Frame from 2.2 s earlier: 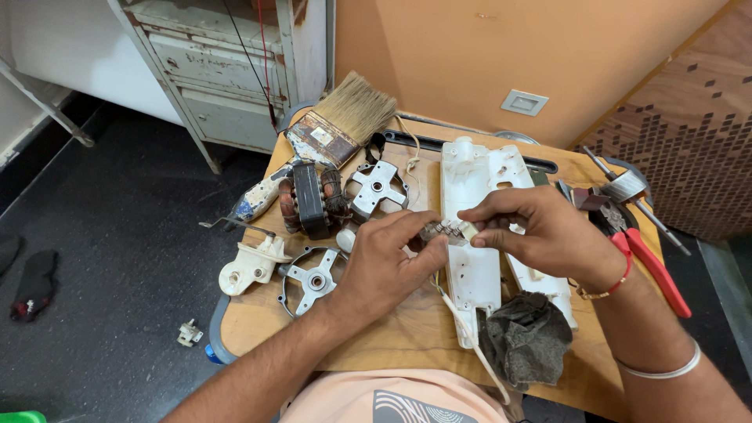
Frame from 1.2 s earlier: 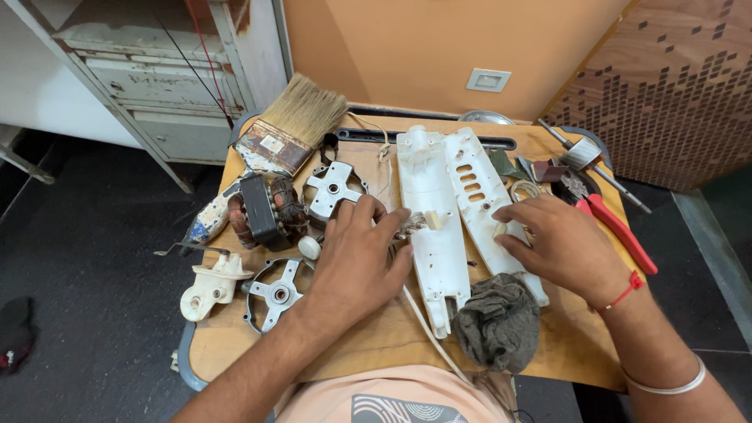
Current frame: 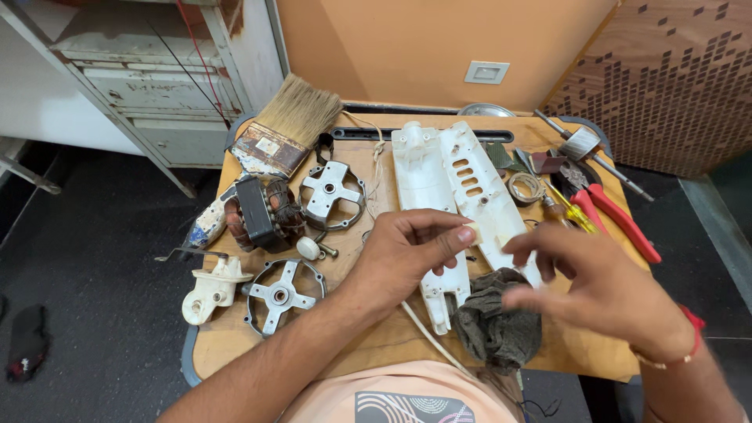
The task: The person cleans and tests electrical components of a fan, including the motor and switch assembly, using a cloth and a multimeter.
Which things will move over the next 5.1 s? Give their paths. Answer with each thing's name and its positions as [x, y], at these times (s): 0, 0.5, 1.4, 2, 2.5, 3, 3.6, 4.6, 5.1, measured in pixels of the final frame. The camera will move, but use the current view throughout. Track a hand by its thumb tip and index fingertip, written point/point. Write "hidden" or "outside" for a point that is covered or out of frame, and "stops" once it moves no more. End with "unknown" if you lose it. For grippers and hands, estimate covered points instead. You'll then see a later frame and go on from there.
dark grey cloth: [498, 320] [519, 290] [521, 275] [511, 281] [540, 284] [539, 280] [518, 280] [508, 283] [513, 289]
cream plastic button cap: [472, 233] [475, 239] [490, 242] hidden hidden hidden hidden [514, 226] [518, 226]
left hand: [467, 238]/[470, 232] [466, 238]/[470, 237] [484, 240]/[486, 246] [488, 233]/[487, 232] [518, 273]/[530, 266] [565, 299]/[481, 274] [500, 226]/[504, 209] [499, 230]/[496, 218] [504, 241]/[502, 226]
right hand: [515, 302]/[516, 260] [582, 265]/[569, 244] [566, 256]/[566, 222] [510, 245]/[511, 225] [590, 224]/[559, 224] [566, 216]/[555, 211] [520, 237]/[505, 214] [511, 237]/[499, 223] [515, 237]/[521, 235]

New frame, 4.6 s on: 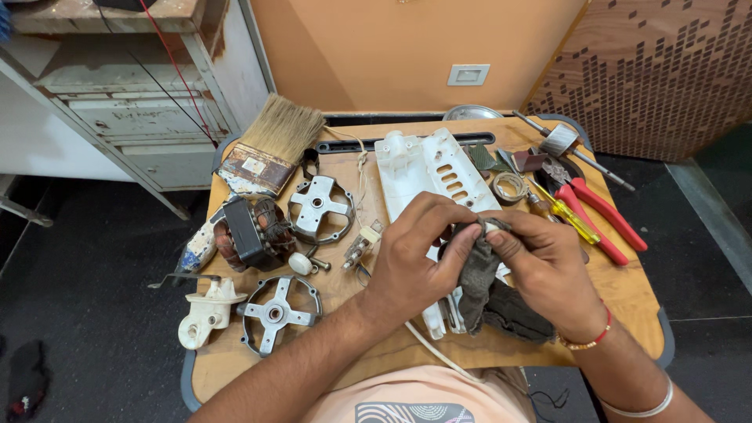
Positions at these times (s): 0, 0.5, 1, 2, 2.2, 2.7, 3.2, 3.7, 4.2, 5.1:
left hand: [473, 232]/[469, 220] [479, 242]/[476, 228] [476, 245]/[481, 232] [475, 234]/[473, 230] [478, 240]/[477, 237] [477, 236]/[473, 224] [479, 241]/[475, 229] [474, 239]/[473, 225] [483, 243]/[480, 220] [468, 252]/[482, 233]
right hand: [489, 237]/[477, 224] [493, 237]/[500, 234] [484, 243]/[486, 219] [495, 245]/[490, 242] [496, 241]/[509, 247] [500, 231]/[494, 218] [498, 227]/[493, 224] [496, 232]/[498, 214] [504, 233]/[510, 222] [496, 250]/[481, 247]

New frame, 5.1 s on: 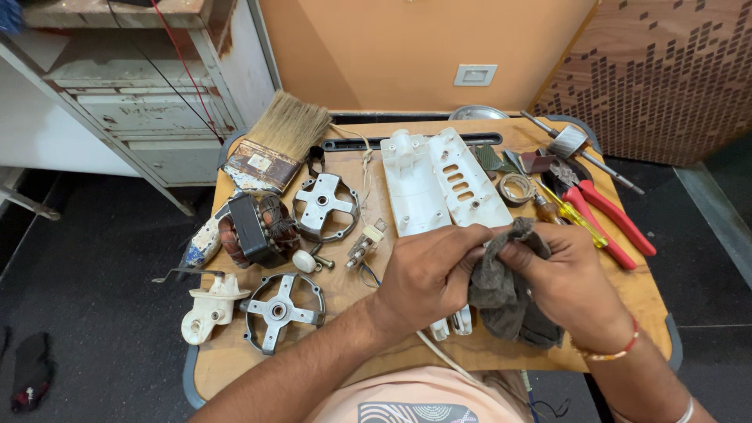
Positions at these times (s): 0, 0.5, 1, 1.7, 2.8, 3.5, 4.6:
metal push-button switch assembly with cord: [363, 244] [363, 244] [363, 244] [365, 240] [410, 241] [419, 243] [426, 241]
dark grey cloth: [505, 286] [518, 294] [504, 312] stops
cream plastic button cap: [488, 233] [488, 235] [464, 237] [438, 267] [444, 234] [462, 229] [467, 227]
left hand: [474, 252]/[489, 233] [478, 236]/[484, 224] [448, 244]/[454, 240] [372, 286]/[339, 239] [400, 274]/[392, 236] [413, 273]/[398, 242] [414, 273]/[403, 239]
right hand: [502, 250]/[487, 247] [532, 263]/[503, 227] [525, 241]/[521, 216] [439, 285]/[434, 253] [444, 253]/[440, 221] [462, 244]/[454, 217] [465, 241]/[464, 213]

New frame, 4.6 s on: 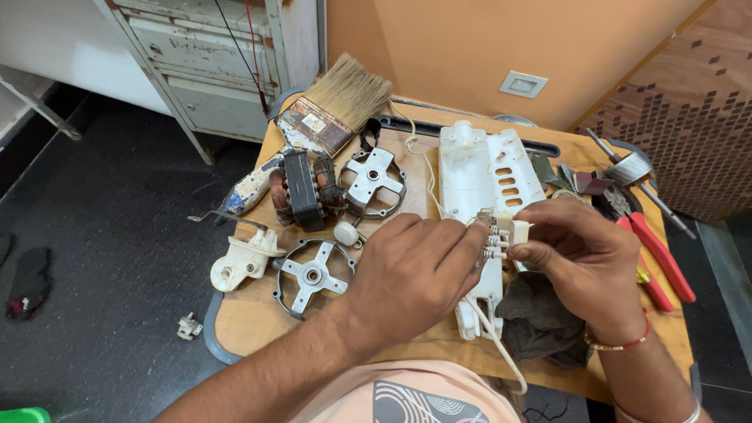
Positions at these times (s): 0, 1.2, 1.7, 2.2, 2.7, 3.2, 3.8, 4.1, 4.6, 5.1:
metal push-button switch assembly with cord: [490, 237] [480, 241] [462, 235] [464, 235] [470, 231] stops
dark grey cloth: [541, 320] [541, 320] [541, 320] [541, 320] [541, 320] [541, 320] [557, 325] [564, 299] [587, 294] [594, 282]
cream plastic button cap: [519, 233] [495, 239] [484, 236] [483, 235] [490, 233] [499, 231] stops
cream plastic button cap: hidden hidden hidden [534, 259] [536, 259] [566, 303] [550, 280] [577, 274] [626, 263] hidden
left hand: [478, 267]/[479, 230] [464, 269]/[473, 231] [454, 252]/[451, 222] [457, 255]/[453, 224] [466, 263]/[456, 205] [556, 317]/[547, 293] [536, 288]/[529, 294] [556, 283]/[548, 288] [609, 336]/[580, 272] [592, 252]/[599, 216]
right hand: [521, 246]/[526, 218] [497, 253]/[504, 221] [540, 243]/[546, 223] [564, 327]/[584, 320] [534, 271]/[530, 244] [572, 322]/[580, 303] [594, 302]/[600, 284] [579, 287]/[577, 245] [619, 255]/[624, 254] [617, 254]/[622, 246]

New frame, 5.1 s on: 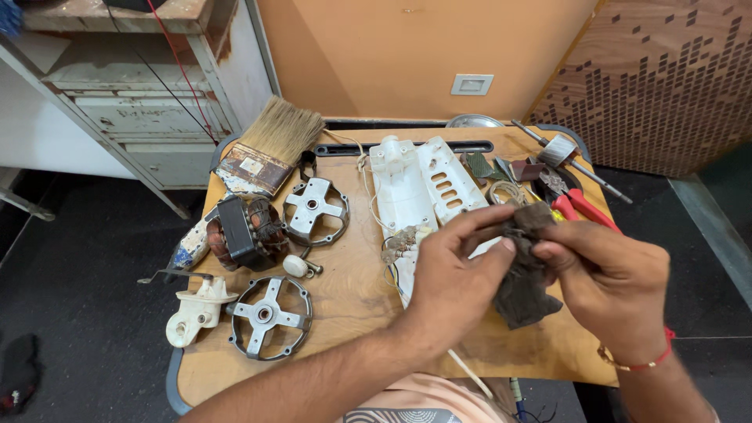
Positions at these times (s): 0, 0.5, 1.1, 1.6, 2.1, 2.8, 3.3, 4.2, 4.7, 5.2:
dark grey cloth: [525, 270] [525, 289] [507, 273] [500, 299] [502, 288] [508, 286] [506, 293] [508, 290] [502, 295] [504, 305]
left hand: [511, 243]/[514, 209] [520, 261]/[532, 231] [508, 262]/[509, 232] [508, 281]/[481, 278] [505, 278]/[513, 255] [507, 275]/[511, 244] [497, 270]/[493, 250] [505, 280]/[503, 256] [491, 284]/[503, 247] [504, 273]/[499, 277]
right hand: [540, 241]/[543, 232] [544, 253]/[536, 242] [532, 255]/[547, 241] [518, 276]/[505, 250] [518, 268]/[538, 251] [531, 265]/[549, 254] [519, 274]/[514, 253] [531, 263]/[525, 231] [523, 278]/[530, 263] [517, 300]/[514, 253]

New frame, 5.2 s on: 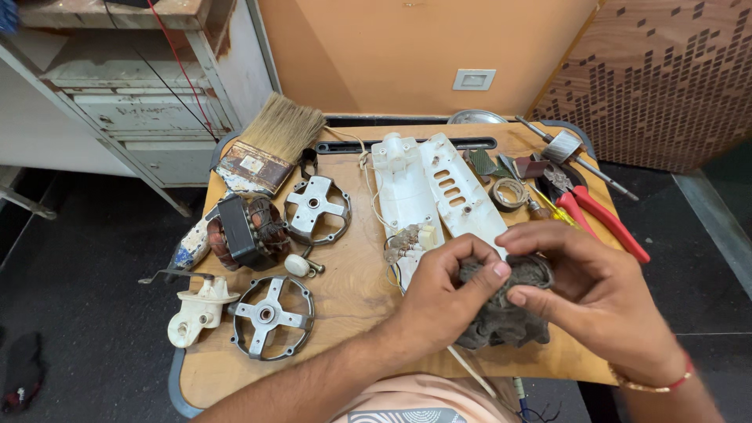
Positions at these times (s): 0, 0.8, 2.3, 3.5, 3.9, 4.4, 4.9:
cream plastic button cap: hidden hidden [551, 240] hidden hidden hidden [522, 264]
left hand: [505, 271]/[499, 275] [513, 270]/[506, 260] [476, 244]/[500, 257] [508, 257]/[513, 238] [508, 245]/[518, 263] [513, 263]/[524, 242] [499, 251]/[510, 280]
right hand: [518, 298]/[515, 251] [509, 240]/[521, 251] [554, 255]/[551, 230] [527, 272]/[530, 254] [519, 265]/[532, 246] [527, 262]/[539, 244] [523, 279]/[531, 243]

